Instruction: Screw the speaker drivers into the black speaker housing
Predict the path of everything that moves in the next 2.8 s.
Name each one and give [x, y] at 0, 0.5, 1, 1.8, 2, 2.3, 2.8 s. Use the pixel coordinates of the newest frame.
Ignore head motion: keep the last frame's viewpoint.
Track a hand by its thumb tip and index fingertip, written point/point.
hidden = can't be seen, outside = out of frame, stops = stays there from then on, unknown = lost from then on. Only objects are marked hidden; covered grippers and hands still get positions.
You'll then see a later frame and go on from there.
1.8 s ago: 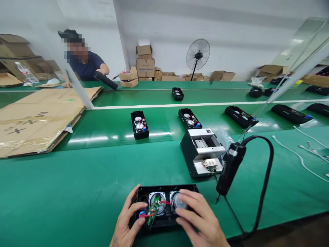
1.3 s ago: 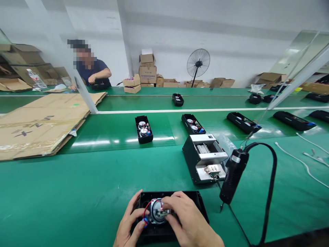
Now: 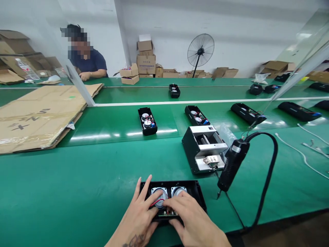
black speaker housing with two drivers: [171, 200] [169, 186] [169, 184] [168, 185] [168, 185] [167, 192] [168, 202]
left hand: [156, 217]/[162, 210] [160, 203]/[152, 196] [162, 197]/[150, 185] [163, 200]/[151, 190] [162, 200]/[151, 191] [155, 207]/[154, 201] [158, 215]/[153, 213]
right hand: [175, 223]/[160, 212] [167, 199]/[159, 187] [164, 197]/[162, 185] [162, 197]/[158, 188] [161, 197]/[158, 186] [186, 183]/[184, 171] [225, 164]/[228, 163]

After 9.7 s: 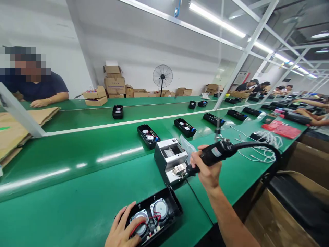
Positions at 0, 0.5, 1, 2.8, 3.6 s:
black speaker housing with two drivers: [149, 220] hidden hidden [155, 219] [142, 226]
black electric screwdriver: [211, 156] [223, 157] [209, 168] hidden [227, 191]
right hand: [194, 152]/[201, 149] [202, 152]/[208, 149] [196, 162]/[200, 163] unknown

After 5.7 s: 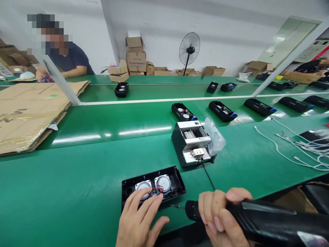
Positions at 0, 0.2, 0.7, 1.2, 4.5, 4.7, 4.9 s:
black electric screwdriver: [260, 221] [249, 213] [226, 199] [232, 204] hidden [247, 205] [248, 201]
left hand: [167, 213]/[163, 196] [163, 203]/[160, 196] [161, 201]/[160, 204] [162, 201]/[161, 203] [177, 214]/[176, 215] [180, 226]/[169, 203] [170, 203]/[161, 194]
right hand: [222, 209]/[228, 200] [210, 198]/[216, 192] [192, 190]/[196, 184] [199, 196]/[204, 192] unknown

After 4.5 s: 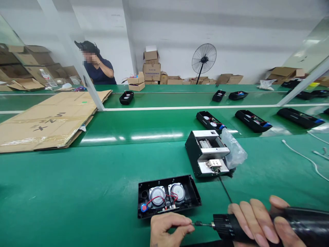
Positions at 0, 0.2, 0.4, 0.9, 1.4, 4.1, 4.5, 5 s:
black speaker housing with two drivers: [168, 196] [168, 196] [168, 196] [168, 197] [167, 196] [147, 124] stops
black speaker housing with two drivers: hidden hidden hidden hidden hidden [22, 206] [26, 205] [95, 199]
black electric screwdriver: hidden [277, 226] [279, 220] [244, 206] [229, 219] hidden hidden [232, 164]
small green circuit board with wires: hidden hidden hidden hidden hidden [6, 197] [6, 197] [75, 218]
left hand: [192, 225]/[190, 227] [197, 238]/[185, 211] [185, 212]/[175, 201] [180, 208]/[174, 210] [181, 211]/[174, 213] [152, 187]/[157, 176] [7, 246]/[22, 218] [123, 193]/[124, 182]

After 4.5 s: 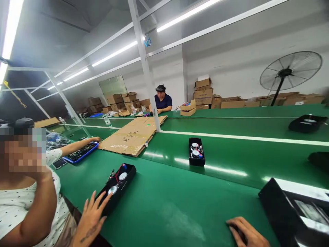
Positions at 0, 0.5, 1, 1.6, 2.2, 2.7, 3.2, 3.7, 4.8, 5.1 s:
black speaker housing with two drivers: [116, 187] [152, 207] [206, 245] outside outside outside outside outside [233, 240] [235, 241]
small green circuit board with wires: [112, 176] [137, 216] outside outside outside outside outside outside hidden hidden
left hand: [104, 209]/[112, 195] [171, 217]/[172, 205] unknown

